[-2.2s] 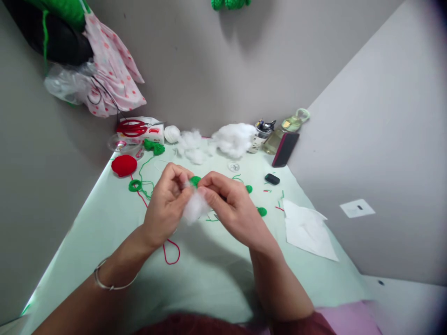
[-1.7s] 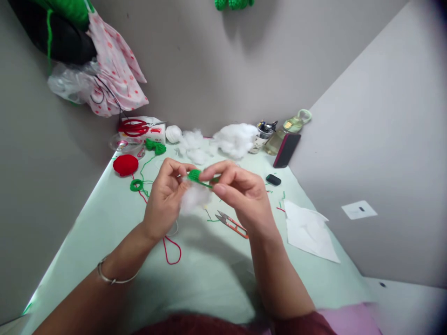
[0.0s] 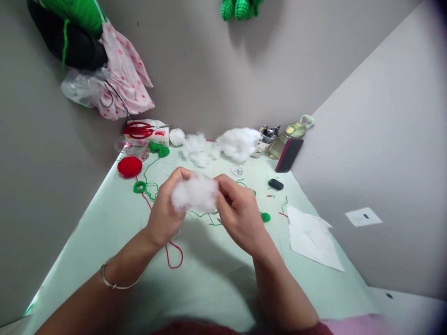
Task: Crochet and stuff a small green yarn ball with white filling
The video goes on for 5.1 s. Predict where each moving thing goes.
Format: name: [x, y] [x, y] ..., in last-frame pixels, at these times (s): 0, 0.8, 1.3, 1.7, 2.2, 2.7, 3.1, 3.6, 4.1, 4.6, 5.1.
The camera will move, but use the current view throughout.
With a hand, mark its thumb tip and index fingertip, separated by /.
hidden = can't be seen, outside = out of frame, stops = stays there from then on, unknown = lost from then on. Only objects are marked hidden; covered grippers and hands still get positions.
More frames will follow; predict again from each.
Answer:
small green crochet piece: [207, 177] [197, 178] [201, 178] [206, 181] [200, 179] [203, 180] [198, 180] [213, 180] [194, 181] [208, 182] [198, 183]
tuft of white filling: [195, 194] [194, 201] [196, 204] [201, 206] [194, 199] [206, 203] [194, 200] [207, 201] [191, 199] [205, 202] [191, 195]
left hand: [205, 198]/[196, 186] [203, 191]/[185, 187] [199, 186]/[192, 187] [210, 193]/[195, 187] [204, 187]/[187, 185] [205, 190]/[192, 187] [200, 182]/[190, 182] [207, 190]/[204, 184] [205, 191]/[185, 187] [203, 188]/[200, 186] [200, 184]/[189, 182]
right hand: [213, 192]/[214, 203] [228, 195]/[235, 210] [206, 192]/[209, 201] [214, 192]/[216, 202] [206, 196]/[208, 205] [214, 193]/[212, 200] [207, 196]/[205, 201] [217, 191]/[222, 203] [200, 199]/[202, 211] [217, 194]/[219, 204] [200, 199]/[198, 209]

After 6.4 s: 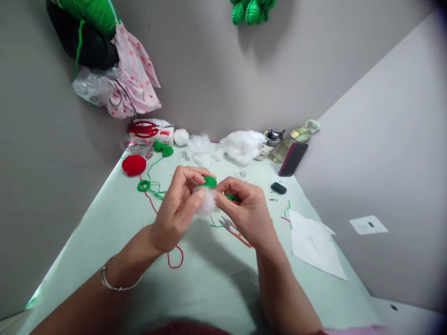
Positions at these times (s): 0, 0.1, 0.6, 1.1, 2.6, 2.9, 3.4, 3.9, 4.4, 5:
small green crochet piece: [210, 181] [211, 181] [202, 181] [207, 181] [210, 177] [208, 181] [215, 179] [202, 182] [209, 181] [198, 180]
tuft of white filling: [207, 202] [209, 200] [195, 195] [201, 199] [207, 197] [207, 201] [204, 196] [198, 196] [201, 197] [192, 197]
left hand: [206, 191]/[205, 185] [209, 192]/[206, 185] [204, 184]/[191, 183] [209, 188]/[198, 184] [201, 178]/[199, 184] [208, 188]/[199, 184] [202, 178]/[206, 181] [202, 186]/[194, 184] [206, 187]/[201, 182] [200, 177]/[190, 178]
right hand: [211, 194]/[216, 205] [214, 194]/[218, 204] [203, 199]/[209, 208] [210, 195]/[220, 209] [217, 188]/[217, 194] [216, 194]/[215, 200] [215, 190]/[221, 198] [206, 198]/[209, 209] [211, 193]/[216, 202] [202, 201]/[197, 205]

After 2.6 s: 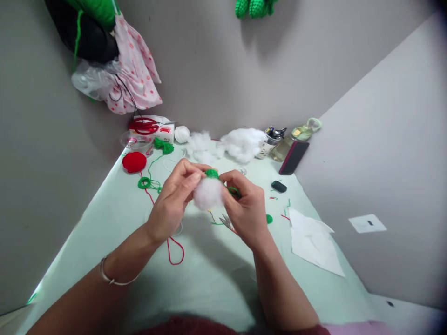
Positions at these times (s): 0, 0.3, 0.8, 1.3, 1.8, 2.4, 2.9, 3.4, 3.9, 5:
small green crochet piece: [212, 174] [209, 178] [216, 176] [203, 179] [211, 177] [199, 176] [201, 176] [214, 175] [201, 179] [206, 178]
tuft of white filling: [208, 194] [209, 198] [206, 193] [199, 193] [202, 194] [194, 194] [199, 196] [210, 194] [195, 195] [200, 194]
left hand: [202, 174]/[200, 181] [210, 185]/[200, 181] [204, 175]/[208, 178] [203, 183]/[195, 180] [207, 183]/[203, 179] [202, 174]/[191, 174] [202, 176]/[192, 177] [209, 182]/[204, 179] [207, 179]/[192, 179] [205, 180]/[200, 178]
right hand: [219, 185]/[218, 191] [217, 191]/[216, 197] [216, 187]/[222, 195] [207, 194]/[210, 205] [212, 190]/[217, 199] [203, 198]/[198, 202] [218, 190]/[220, 186] [217, 186]/[220, 196] [206, 194]/[206, 209] [209, 187]/[214, 198]

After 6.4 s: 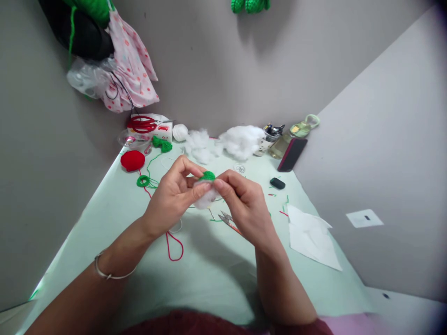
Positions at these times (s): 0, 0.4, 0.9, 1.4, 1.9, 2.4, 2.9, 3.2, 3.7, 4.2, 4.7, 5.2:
small green crochet piece: [207, 177] [199, 176] [201, 176] [212, 175] [201, 178] [211, 174] [201, 177] [202, 174] [202, 178] [211, 171] [205, 172] [195, 172]
tuft of white filling: [205, 195] [193, 193] [199, 195] [205, 192] [192, 190] [204, 191] [196, 192] [199, 193] [192, 193] [201, 188] [204, 191] [193, 189]
left hand: [211, 182]/[199, 179] [200, 175]/[190, 175] [201, 176]/[192, 177] [207, 178]/[200, 178] [205, 181]/[190, 179] [203, 172]/[200, 178] [205, 179]/[194, 177] [203, 178]/[194, 176] [204, 180]/[193, 177] [198, 169]/[203, 172] [210, 180]/[210, 166] [198, 175]/[198, 168]
right hand: [215, 181]/[217, 198] [203, 188]/[203, 202] [220, 183]/[220, 175] [209, 186]/[219, 195] [206, 192]/[208, 207] [218, 187]/[219, 198] [207, 193]/[208, 205] [204, 182]/[212, 198] [206, 193]/[206, 205] [212, 182]/[218, 195] [209, 183]/[214, 195] [201, 190]/[204, 202]

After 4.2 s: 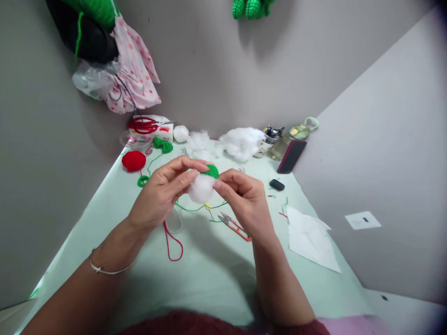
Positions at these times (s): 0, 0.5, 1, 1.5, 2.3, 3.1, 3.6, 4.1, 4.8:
small green crochet piece: [212, 171] [206, 173] [196, 172] [205, 175] [209, 171] [189, 166] [173, 196] [183, 205] [189, 207]
tuft of white filling: [202, 188] [205, 191] [194, 189] [202, 193] [204, 185] [184, 179] [170, 204] [180, 213] [185, 215]
yellow-handled crochet hook: [207, 206] [207, 206] [207, 206] [207, 206] [207, 206] [207, 206] [203, 193] [208, 235] [212, 242]
left hand: [199, 169]/[204, 173] [211, 181]/[211, 167] [199, 175]/[199, 168] [210, 183]/[203, 173] [202, 174]/[206, 171] [192, 170]/[185, 163] [179, 200]/[172, 191] [187, 211]/[182, 203] [189, 213]/[190, 205]
right hand: [213, 182]/[218, 195] [209, 183]/[215, 195] [201, 190]/[204, 202] [211, 185]/[218, 198] [210, 184]/[216, 196] [203, 193]/[196, 198] [207, 199]/[202, 194] [200, 221]/[198, 220] [193, 222]/[183, 237]

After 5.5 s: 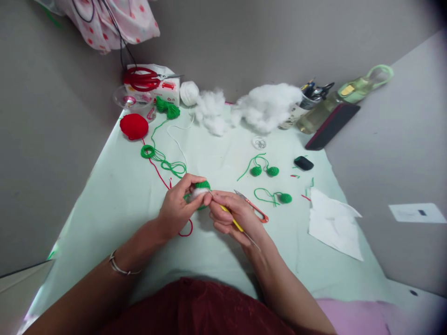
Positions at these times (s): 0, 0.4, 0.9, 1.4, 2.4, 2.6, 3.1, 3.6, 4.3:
small green crochet piece: [203, 186] [206, 187] [205, 188] [200, 181] [213, 184] [211, 183] [205, 185] stops
yellow-handled crochet hook: [233, 221] [213, 198] [207, 202] [229, 219] [224, 196] [223, 195] [216, 198] [224, 207] [236, 220]
left hand: [206, 193]/[205, 184] [207, 191]/[208, 186] [205, 192]/[209, 185] [202, 181]/[202, 177] [210, 191]/[206, 179] [211, 190]/[207, 180] [207, 193]/[203, 186] stops
right hand: [211, 196]/[206, 205] [210, 199]/[206, 212] [208, 206]/[203, 219] [214, 203]/[205, 208] [213, 189]/[209, 178] [212, 191]/[207, 177] [216, 189]/[206, 180] [212, 202]/[203, 212] [217, 201]/[215, 209]

